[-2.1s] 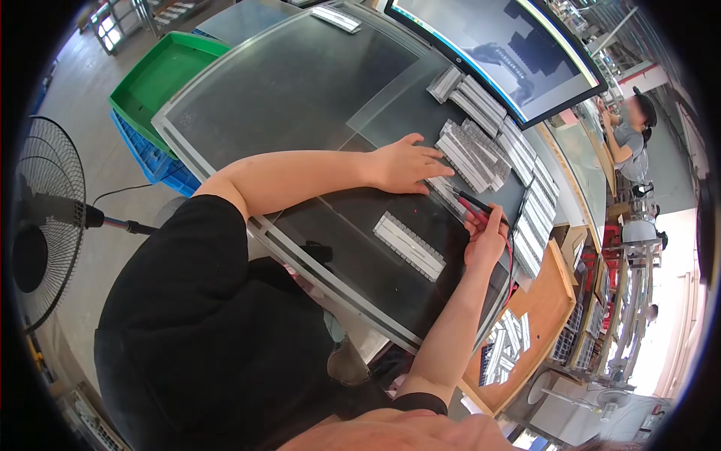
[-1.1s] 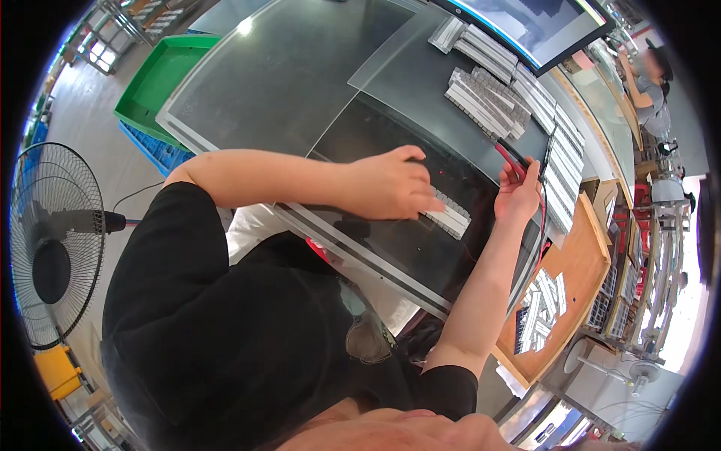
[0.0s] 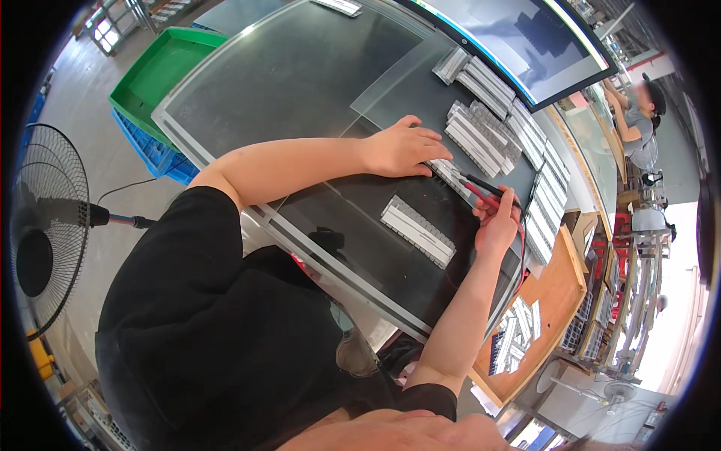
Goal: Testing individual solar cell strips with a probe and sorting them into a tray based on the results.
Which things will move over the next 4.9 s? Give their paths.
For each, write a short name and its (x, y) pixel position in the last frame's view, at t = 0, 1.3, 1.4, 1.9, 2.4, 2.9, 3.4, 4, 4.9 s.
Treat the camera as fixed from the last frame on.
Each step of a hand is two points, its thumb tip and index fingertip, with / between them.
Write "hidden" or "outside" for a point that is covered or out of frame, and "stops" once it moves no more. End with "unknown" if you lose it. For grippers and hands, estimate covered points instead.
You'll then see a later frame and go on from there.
red and black test probes: (484, 191) (504, 194) (503, 193) (501, 194) (485, 193) (486, 193) (492, 193) (503, 195) (500, 194)
solar cell strip: (453, 178) (424, 233) stops
solar cell strip: (473, 144) (473, 144) (473, 144) (468, 165) (458, 186) (458, 185) (459, 184) (459, 181) (501, 229)
left hand: (428, 171)/(447, 156) (404, 235)/(436, 216) (415, 224)/(444, 203) (449, 158)/(468, 152) (430, 176)/(446, 166) (432, 178)/(451, 164) (433, 172)/(455, 161) (446, 162)/(464, 153) (504, 207)/(519, 205)
right hand: (512, 192)/(500, 188) (529, 202)/(517, 195) (528, 203)/(517, 195) (527, 202)/(514, 197) (513, 192)/(501, 191) (511, 192)/(502, 191) (519, 195)/(508, 193) (528, 201)/(515, 195) (529, 205)/(519, 199)

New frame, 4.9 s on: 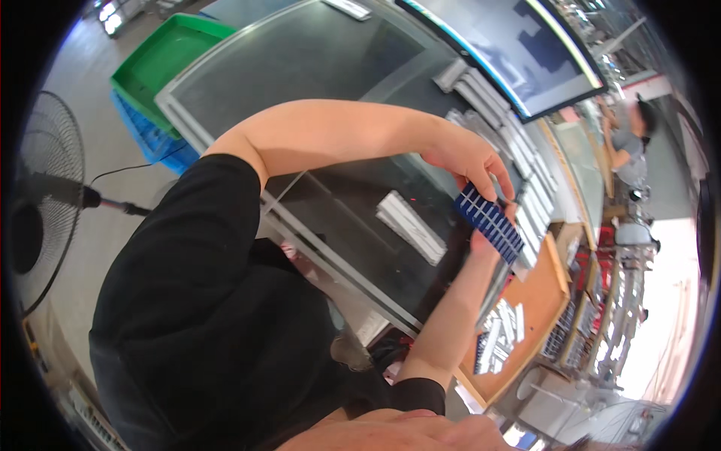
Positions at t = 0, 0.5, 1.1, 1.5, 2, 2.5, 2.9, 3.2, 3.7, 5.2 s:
solar cell strip: (489, 222) (564, 335) (546, 353) (512, 371) (499, 371) (490, 376) (471, 338) (470, 327) (478, 332) (513, 349)
left hand: (492, 200)/(505, 200) (563, 313)/(575, 304) (550, 336)/(562, 328) (524, 358)/(531, 357) (509, 360)/(515, 361) (502, 362)/(509, 363) (468, 326)/(481, 327) (447, 313)/(473, 320) (454, 319)/(484, 327) (486, 335)/(517, 336)
right hand: (514, 204)/(505, 199) (510, 198)/(499, 195) stops

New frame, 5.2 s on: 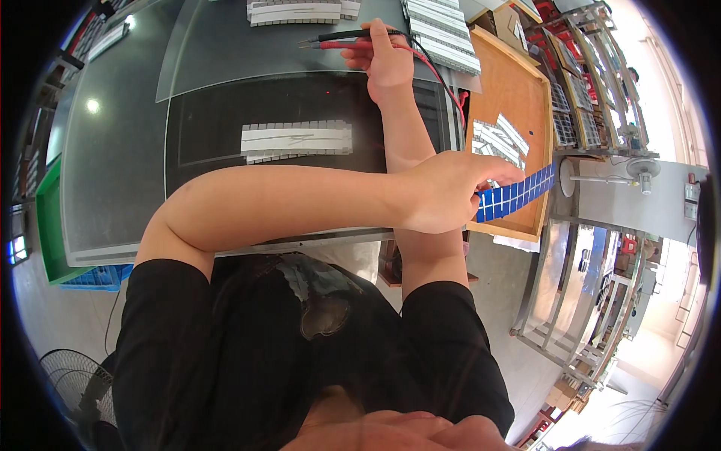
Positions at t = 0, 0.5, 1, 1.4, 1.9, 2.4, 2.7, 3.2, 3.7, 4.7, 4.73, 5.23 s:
solar cell strip: (516, 196) (496, 211) (478, 220) (453, 224) (445, 224) (443, 207) (454, 157) hidden hidden hidden hidden hidden
left hand: (471, 196)/(513, 175) (453, 205)/(501, 193) (446, 215)/(495, 202) (411, 219)/(457, 193) (403, 221)/(442, 187) (412, 224)/(445, 182) (415, 184)/(428, 113) unknown

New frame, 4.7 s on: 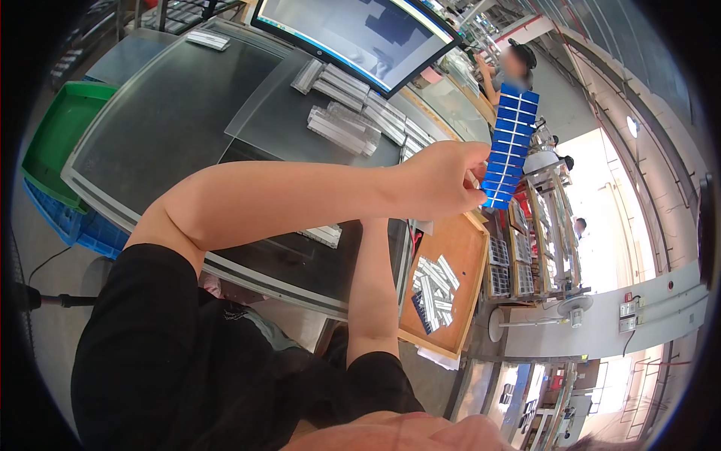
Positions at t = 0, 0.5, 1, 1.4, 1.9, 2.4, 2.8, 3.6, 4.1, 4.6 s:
solar cell strip: (510, 147) (522, 159) (432, 176) (321, 227) (314, 229) (314, 232) (320, 212) (330, 176) stops
left hand: (483, 200)/(492, 182) (478, 202)/(484, 186) (375, 184)/(401, 168) (288, 199)/(316, 188) (287, 234)/(308, 212) (302, 237)/(322, 218) (316, 207)/(331, 186) (309, 173)/(322, 156) stops
right hand: (387, 176)/(381, 161) (393, 174)/(387, 160) (389, 174)/(385, 167) (384, 170)/(375, 171) (386, 169)/(376, 171) (385, 171)/(375, 173) (386, 171)/(377, 173) (387, 171)/(376, 173) (380, 169)/(370, 171) (378, 170)/(367, 171)

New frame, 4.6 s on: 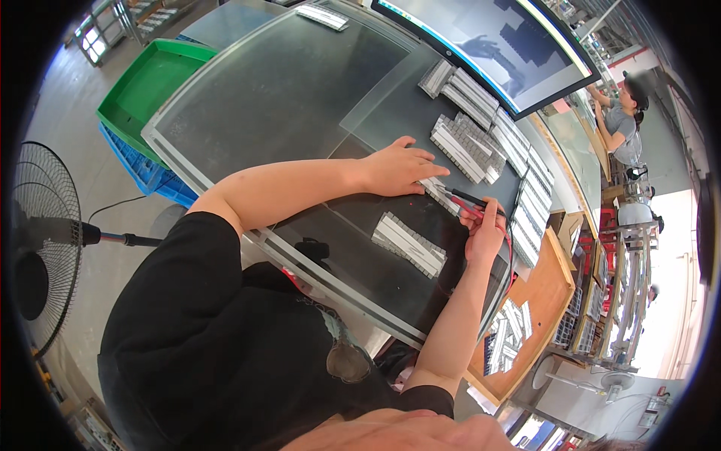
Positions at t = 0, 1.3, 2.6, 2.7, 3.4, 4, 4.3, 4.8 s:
solar cell strip: (442, 196) (442, 193) (434, 183) (434, 183) (434, 183) (446, 197) (444, 196) (437, 189)
left hand: (422, 190)/(444, 172) (422, 187)/(449, 170) (479, 429)/(474, 399) (479, 428)/(474, 397) (438, 317)/(443, 311) (423, 194)/(439, 184) (426, 187)/(440, 181) (420, 181)/(441, 166)

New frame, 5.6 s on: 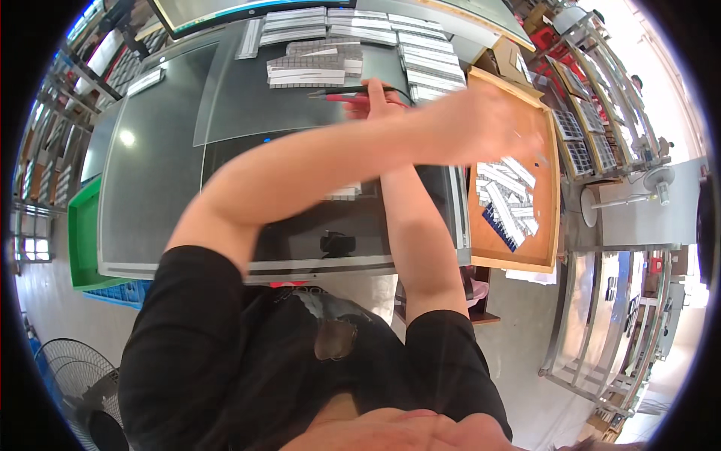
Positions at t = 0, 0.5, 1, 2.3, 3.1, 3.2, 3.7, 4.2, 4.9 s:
solar cell strip: (305, 77) (308, 75) (312, 74) (315, 116) (310, 116) (307, 119) (307, 181) stops
solar cell strip: hidden hidden hidden (277, 79) (277, 79) (277, 79) (277, 79) (291, 94) (295, 121)
left hand: (487, 132)/(521, 130) (372, 94)/(387, 66) (286, 86)/(290, 60) (285, 130)/(287, 100) (284, 131)/(285, 99) (283, 139)/(284, 103) (289, 115)/(291, 80) (284, 102)/(291, 80) (283, 128)/(286, 102)

